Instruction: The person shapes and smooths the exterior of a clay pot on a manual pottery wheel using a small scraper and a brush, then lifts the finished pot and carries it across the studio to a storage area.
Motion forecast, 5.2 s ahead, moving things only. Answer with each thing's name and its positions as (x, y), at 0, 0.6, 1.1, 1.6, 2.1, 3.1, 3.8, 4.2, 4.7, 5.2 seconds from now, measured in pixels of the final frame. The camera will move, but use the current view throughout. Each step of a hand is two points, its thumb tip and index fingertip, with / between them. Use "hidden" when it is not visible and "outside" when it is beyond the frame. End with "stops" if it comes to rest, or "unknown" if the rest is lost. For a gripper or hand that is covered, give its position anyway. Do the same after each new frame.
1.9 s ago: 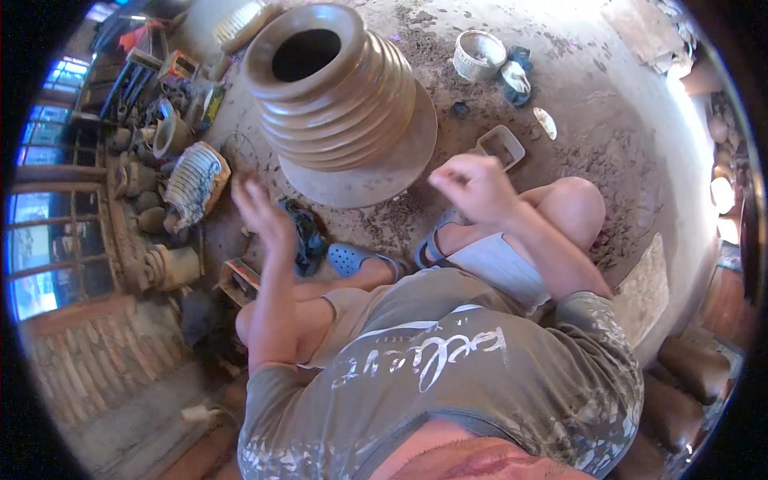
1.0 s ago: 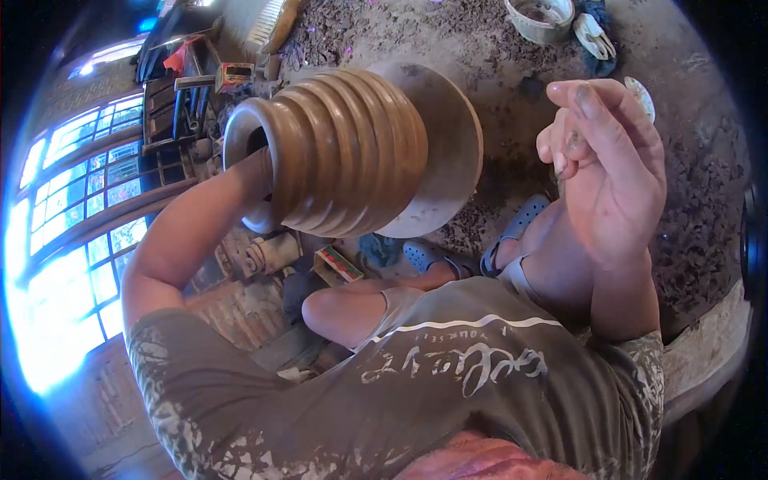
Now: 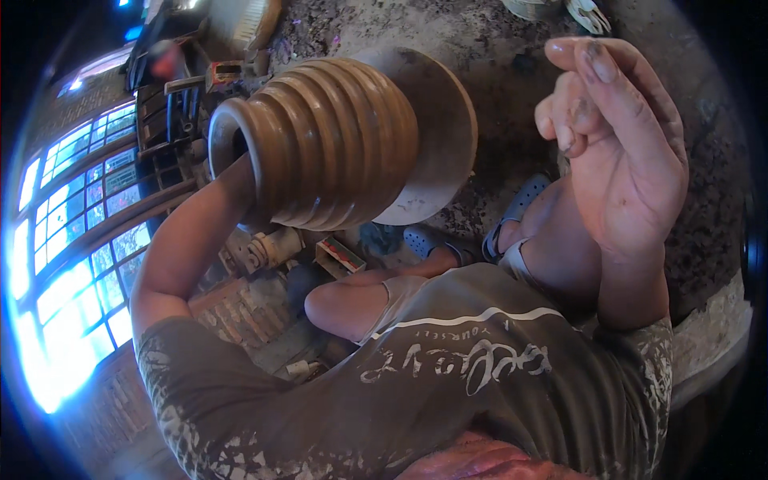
round pottery wheel: (422, 139) (422, 139) (422, 139) (426, 133) (432, 155) (413, 169) stops
small plastic-wrapped scraper: hidden hidden hidden hidden hidden (423, 230) (415, 253) (402, 253) (426, 264) (439, 265)
left hand: (280, 156)/(288, 147) (172, 205)/(175, 179) (389, 247)/(365, 208) (402, 242)/(379, 202) (433, 261)/(412, 215) (431, 215)/(443, 227) (415, 266)/(409, 234) (381, 268)/(389, 229) (438, 277)/(445, 259) (430, 258)/(427, 228)
right hand: (629, 75)/(559, 38) (686, 170)/(688, 163) (614, 285)/(618, 282) (617, 201)/(622, 197) (606, 236)/(609, 232) (485, 285)/(469, 271) (439, 252)/(437, 236) (447, 244)/(438, 241) (419, 274)/(414, 253) (440, 264)/(438, 254)

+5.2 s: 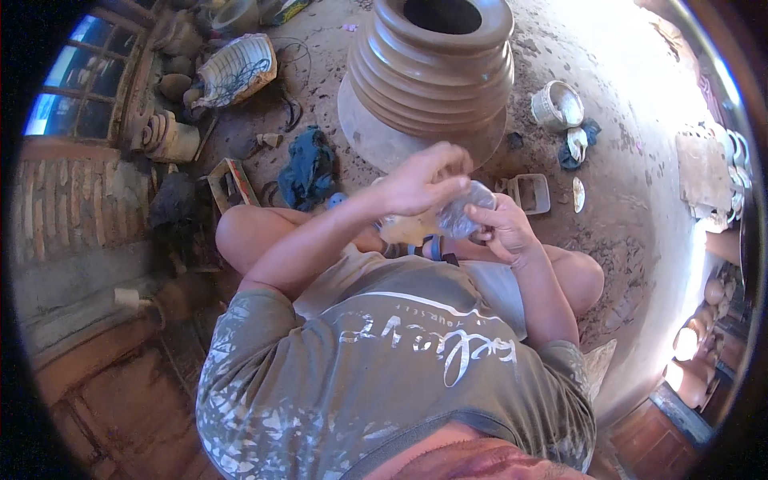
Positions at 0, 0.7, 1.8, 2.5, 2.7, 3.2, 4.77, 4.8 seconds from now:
small plastic-wrapped scraper: (460, 210) (437, 182) (452, 217) (495, 169) (521, 180) (518, 179) (517, 170) (517, 171)
left hand: (465, 197)/(465, 175) (455, 198)/(442, 156) (449, 213)/(427, 224) (491, 189)/(485, 175) (495, 190)/(494, 173) (502, 192)/(508, 184) (505, 200)/(514, 192) (498, 204)/(508, 195)
right hand: (468, 207)/(460, 201) (460, 177)/(453, 185) (471, 233)/(469, 235) (513, 181)/(504, 172) (526, 184)/(515, 173) (526, 177)/(518, 168) (524, 170)/(520, 165) (521, 170)/(517, 165)

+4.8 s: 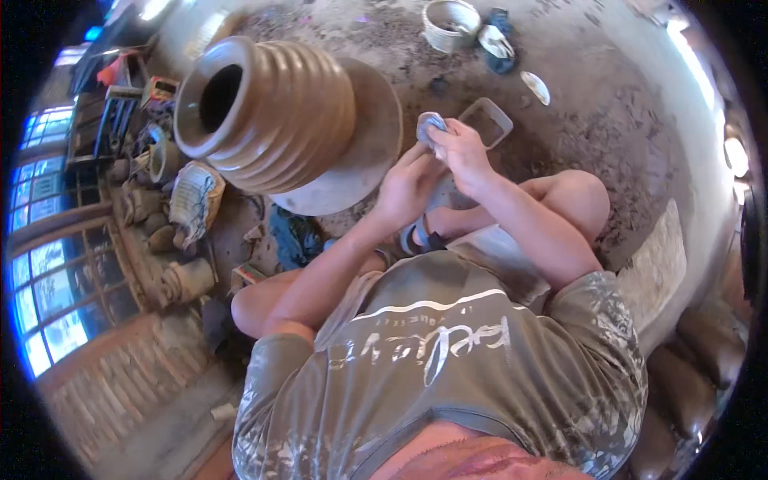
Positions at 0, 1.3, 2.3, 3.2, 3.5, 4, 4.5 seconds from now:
ribbed clay pot: (266, 114) (264, 129) (254, 113) (255, 107) (260, 108) (256, 111) (260, 105)
small plastic-wrapped scraper: (431, 128) hidden (362, 125) (367, 120) (366, 110) (368, 113) (370, 118)
left hand: (432, 174)/(436, 159) (289, 204)/(281, 198) (301, 201)/(320, 192) (271, 196)/(294, 182) (304, 200)/(328, 190) (289, 205)/(315, 189) (279, 202)/(305, 189)
right hand: (436, 123)/(433, 120) (491, 118)/(491, 118) (358, 135)/(349, 116) (358, 122)/(355, 108) stops

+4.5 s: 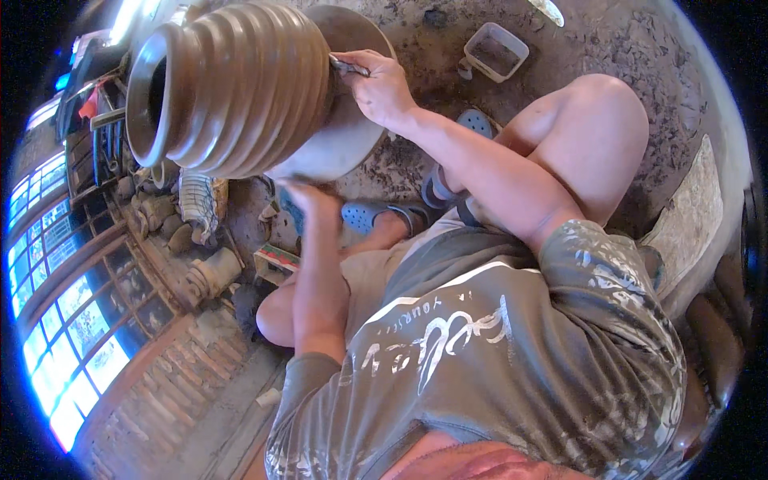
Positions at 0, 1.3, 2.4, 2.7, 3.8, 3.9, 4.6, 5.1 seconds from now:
ribbed clay pot: (230, 90) (231, 96) (230, 96) (234, 96) (248, 89) (247, 90) (251, 85) (256, 84)
round pottery wheel: (334, 108) (334, 118) (334, 118) (338, 119) (341, 125) (339, 126) stops
small plastic-wrapped scraper: (349, 67) (344, 67) (336, 61) (340, 64) (337, 53) (337, 55) (334, 68) (342, 73)
left hand: (278, 183)/(305, 161) (337, 170)/(364, 159) (277, 179)/(298, 160) (321, 173)/(345, 159) (278, 182)/(301, 160) (287, 178)/(306, 156) (349, 168)/(374, 159) (330, 169)/(355, 156)
right hand: (339, 75)/(329, 60) (337, 74)/(326, 60) (331, 70)/(318, 51) (335, 69)/(322, 53) (334, 58)/(317, 43) (336, 60)/(318, 44) (332, 75)/(317, 58) (338, 80)/(325, 62)

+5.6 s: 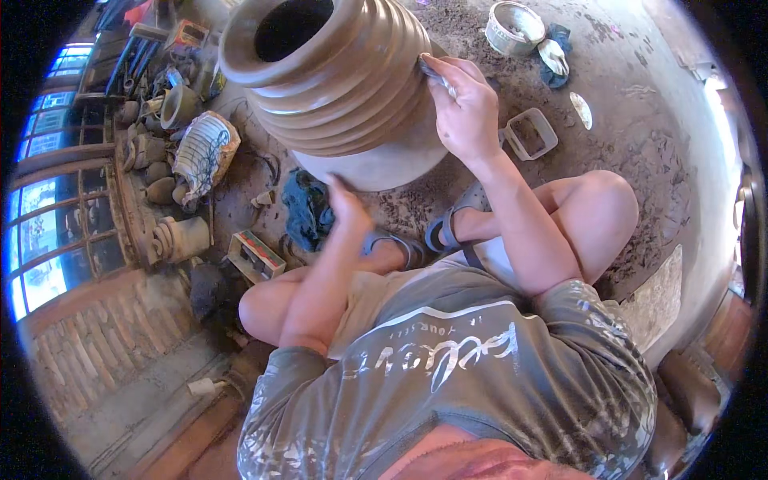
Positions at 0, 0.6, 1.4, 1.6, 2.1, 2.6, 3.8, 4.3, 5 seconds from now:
ribbed clay pot: (329, 68) (328, 73) (339, 72) (347, 70) (365, 54) (368, 52) (366, 49) (373, 48) (361, 58)
small plastic-wrapped scraper: (436, 77) (439, 87) (433, 96) (429, 104) (452, 68) (445, 77) (424, 104) (441, 70) (424, 80)
left hand: (328, 172)/(348, 166) (311, 170)/(331, 158) (346, 176)/(370, 171) (315, 172)/(332, 161) (325, 164)/(342, 161) (336, 167)/(354, 161) (355, 170)/(375, 165) (319, 156)/(344, 147) (392, 178)/(408, 176)
right hand: (435, 79)/(427, 60) (428, 91)/(428, 70) (423, 99)/(424, 79) (418, 109)/(419, 89) (442, 71)/(438, 49) (435, 82)/(430, 59) (420, 108)/(415, 86) (434, 78)/(429, 58) (425, 85)/(417, 63)

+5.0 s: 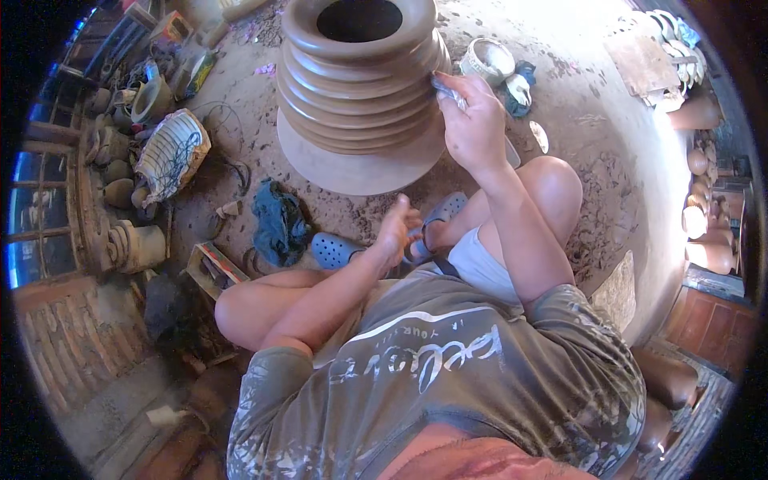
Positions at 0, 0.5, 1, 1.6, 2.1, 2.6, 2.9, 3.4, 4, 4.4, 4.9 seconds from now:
small plastic-wrapped scraper: (448, 91) (435, 95) (453, 71) (439, 77) (443, 70) (428, 74) (442, 51) (426, 72) (425, 68) (436, 70) (429, 67)
left hand: (376, 189)/(387, 190) (370, 186)/(388, 189) (326, 173)/(345, 171) (318, 167)/(334, 169) (335, 174)/(343, 172) (331, 173)/(343, 172) (311, 164)/(332, 159) (294, 160)/(318, 155) (329, 173)/(339, 173) (303, 161)/(324, 155) (311, 168)/(333, 163)
right hand: (449, 95)/(444, 76) (436, 99)/(430, 82) (453, 74)/(448, 58) (438, 81)/(431, 63) (441, 75)/(437, 61) (434, 75)/(429, 60) (438, 55)/(435, 39) (423, 76)/(418, 58) (427, 69)/(423, 53) (433, 73)/(429, 53) (423, 71)/(418, 52)

